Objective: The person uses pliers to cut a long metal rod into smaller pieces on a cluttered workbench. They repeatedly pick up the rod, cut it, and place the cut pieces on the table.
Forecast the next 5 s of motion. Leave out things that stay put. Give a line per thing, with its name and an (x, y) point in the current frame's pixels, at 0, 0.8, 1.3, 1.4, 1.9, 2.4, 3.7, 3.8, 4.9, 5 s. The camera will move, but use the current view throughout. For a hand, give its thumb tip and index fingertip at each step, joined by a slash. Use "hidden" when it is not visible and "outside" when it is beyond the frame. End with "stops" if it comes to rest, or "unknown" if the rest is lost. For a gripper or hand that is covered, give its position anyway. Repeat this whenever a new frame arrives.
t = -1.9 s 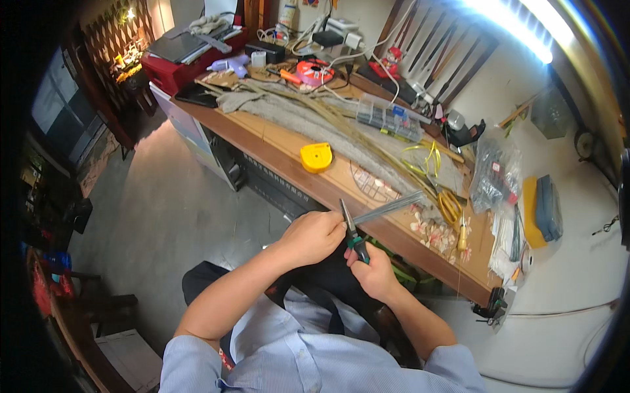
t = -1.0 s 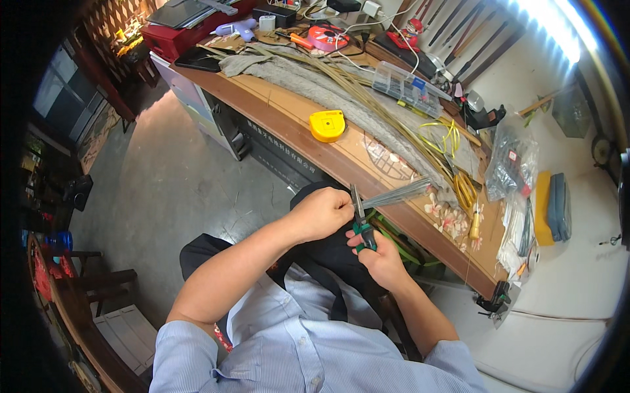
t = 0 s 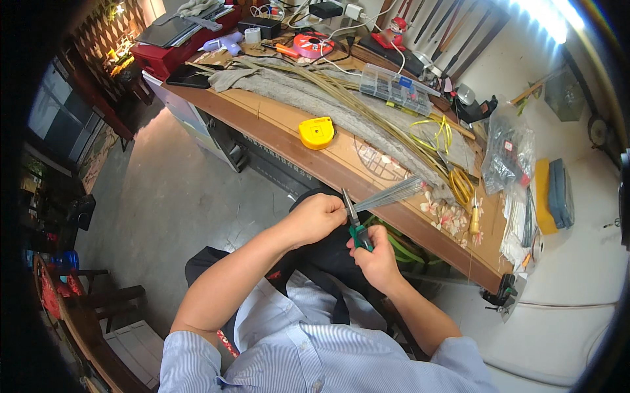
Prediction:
right hand: (355, 247)/(356, 238) (349, 251)/(349, 248) (352, 254)/(346, 240) (354, 254)/(346, 239) (348, 254)/(342, 241) (343, 246)/(343, 241) (354, 245)/(347, 232) stops

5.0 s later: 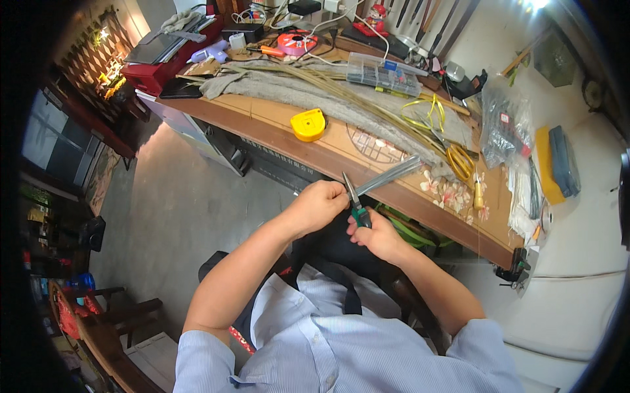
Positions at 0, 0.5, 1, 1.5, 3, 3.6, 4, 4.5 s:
green-handled needle-nose pliers: (357, 208) (369, 210) (380, 209) (378, 209) (386, 213) (409, 230) (410, 231) (403, 232)
thick bundle of silver metal rods: (354, 194) (351, 180) (355, 172) (352, 175) (362, 165) (368, 150) (376, 156) (375, 155)
small bunch of thin metal rods: hidden hidden hidden hidden (375, 179) (396, 196) stops
left hand: (347, 197)/(345, 204) (349, 184)/(350, 194) (354, 177)/(359, 183) (351, 177)/(354, 185) (362, 166)/(349, 171) (361, 155)/(366, 145) (376, 156)/(380, 145) (392, 195)/(386, 199)
right hand: (355, 230)/(353, 221) (370, 240)/(357, 221) (382, 231)/(380, 220) (382, 232)/(380, 222) (385, 238)/(384, 230) (402, 252)/(401, 245) (402, 252)/(402, 246) (397, 253)/(397, 245)

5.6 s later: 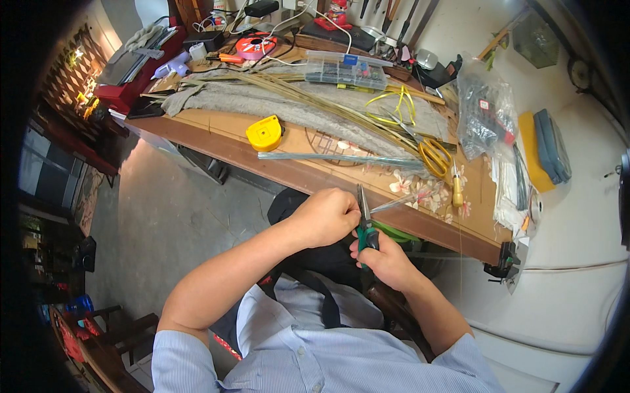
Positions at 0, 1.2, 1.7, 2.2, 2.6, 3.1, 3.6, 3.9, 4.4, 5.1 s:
small bunch of thin metal rods: (365, 212) (361, 208) (361, 208) (360, 208) (360, 207) (359, 207) (358, 207) stops
left hand: (357, 216)/(350, 218) (354, 211)/(347, 213) (353, 211)/(345, 211) (352, 211)/(345, 211) (352, 209)/(344, 209) (354, 210)/(347, 210) (350, 210)/(343, 211) (348, 207)/(343, 211) (348, 205)/(340, 205) (346, 207)/(340, 207)
right hand: (358, 251)/(355, 241) (350, 247)/(342, 234) (353, 245)/(348, 239) (352, 245)/(349, 238) (351, 243)/(350, 239) (352, 247)/(351, 242) (349, 246)/(347, 239) (352, 244)/(348, 234) (352, 243)/(345, 238) (346, 243)/(346, 241)

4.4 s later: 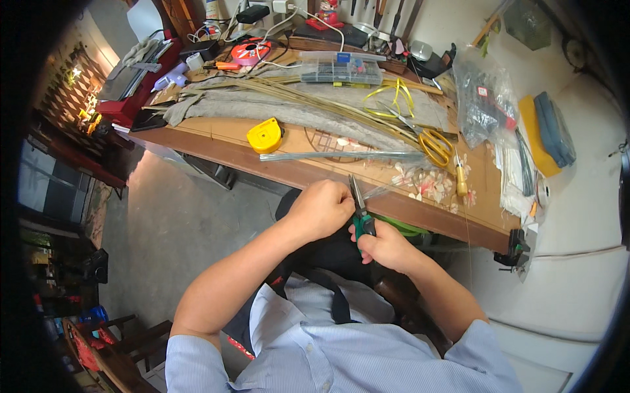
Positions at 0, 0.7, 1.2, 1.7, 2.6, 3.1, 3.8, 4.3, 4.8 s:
green-handled needle-nose pliers: (362, 215) (359, 216) (360, 218) (358, 219) (365, 221) (371, 221) (368, 219) (385, 225) (385, 219)
small bunch of thin metal rods: (358, 201) (356, 201) (356, 201) (356, 201) (347, 191) (354, 188) (350, 191) (365, 189) (363, 185)
left hand: (350, 201)/(343, 202) (348, 203)/(342, 203) (348, 204)/(343, 207) (347, 203)/(342, 207) (341, 193)/(338, 197) (348, 189)/(349, 195) (340, 194)/(337, 199) (359, 193)/(361, 198) (356, 188)/(357, 195)
right hand: (357, 239)/(350, 234) (352, 239)/(351, 237) (354, 241)/(353, 238) (355, 243)/(352, 233) (366, 242)/(361, 228) (368, 247)/(363, 237) (366, 239)/(374, 226) (375, 248)/(378, 241) (378, 240)/(383, 234)

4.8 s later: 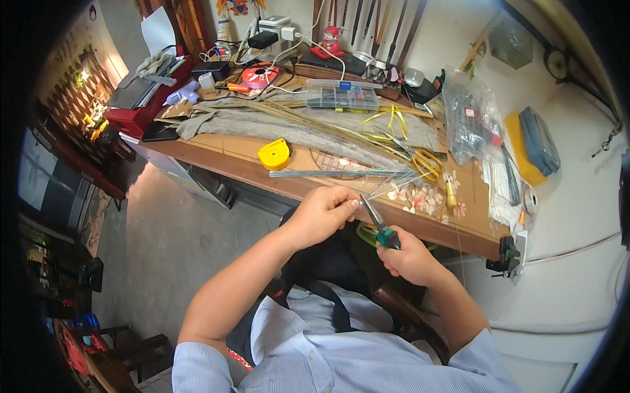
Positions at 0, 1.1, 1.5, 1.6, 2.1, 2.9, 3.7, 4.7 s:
green-handled needle-nose pliers: (383, 230) (398, 200) (389, 201) (391, 201) (396, 196) stops
small bunch of thin metal rods: (363, 199) (374, 176) (363, 179) (365, 178) (369, 173) (373, 178) (371, 173) (366, 168)
left hand: (357, 201)/(358, 208) (371, 178)/(371, 183) (364, 184)/(365, 189) (365, 183)/(366, 188) (368, 178)/(366, 186) (361, 187)/(360, 183) (369, 175)/(363, 175) (362, 164)/(357, 168)
right hand: (377, 250)/(381, 244) (397, 223)/(397, 221) (400, 216)/(406, 204) (400, 216)/(404, 206) (402, 215)/(404, 212) (403, 213)/(407, 211) (395, 215)/(391, 212) (408, 212)/(391, 205)

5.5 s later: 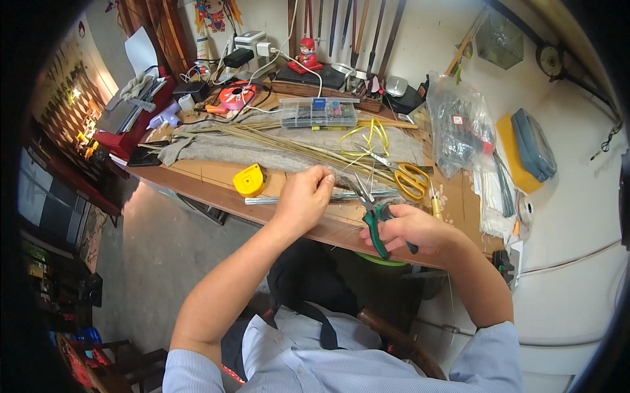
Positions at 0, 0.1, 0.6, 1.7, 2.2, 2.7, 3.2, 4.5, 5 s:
green-handled needle-nose pliers: (372, 209) (368, 209) (364, 212) (372, 213) (371, 215) (371, 210) (378, 210) (455, 186) (422, 169)
small bunch of thin metal rods: (336, 183) (340, 186) (348, 200) (359, 202) (360, 206) (359, 204) (352, 202) hidden hidden
left hand: (331, 177)/(329, 181) (334, 182)/(332, 187) (344, 200)/(338, 208) (354, 202)/(348, 208) (356, 206)/(349, 214) (356, 207)/(354, 216) (346, 202)/(342, 200) (355, 126)/(349, 138) (320, 166)/(320, 192)
right hand: (381, 232)/(367, 224) (375, 235)/(364, 231) (371, 236)/(361, 228) (371, 238)/(365, 227) (372, 239)/(365, 229) (374, 230)/(379, 212) (378, 228)/(383, 217) (453, 202)/(455, 189) (428, 178)/(422, 163)

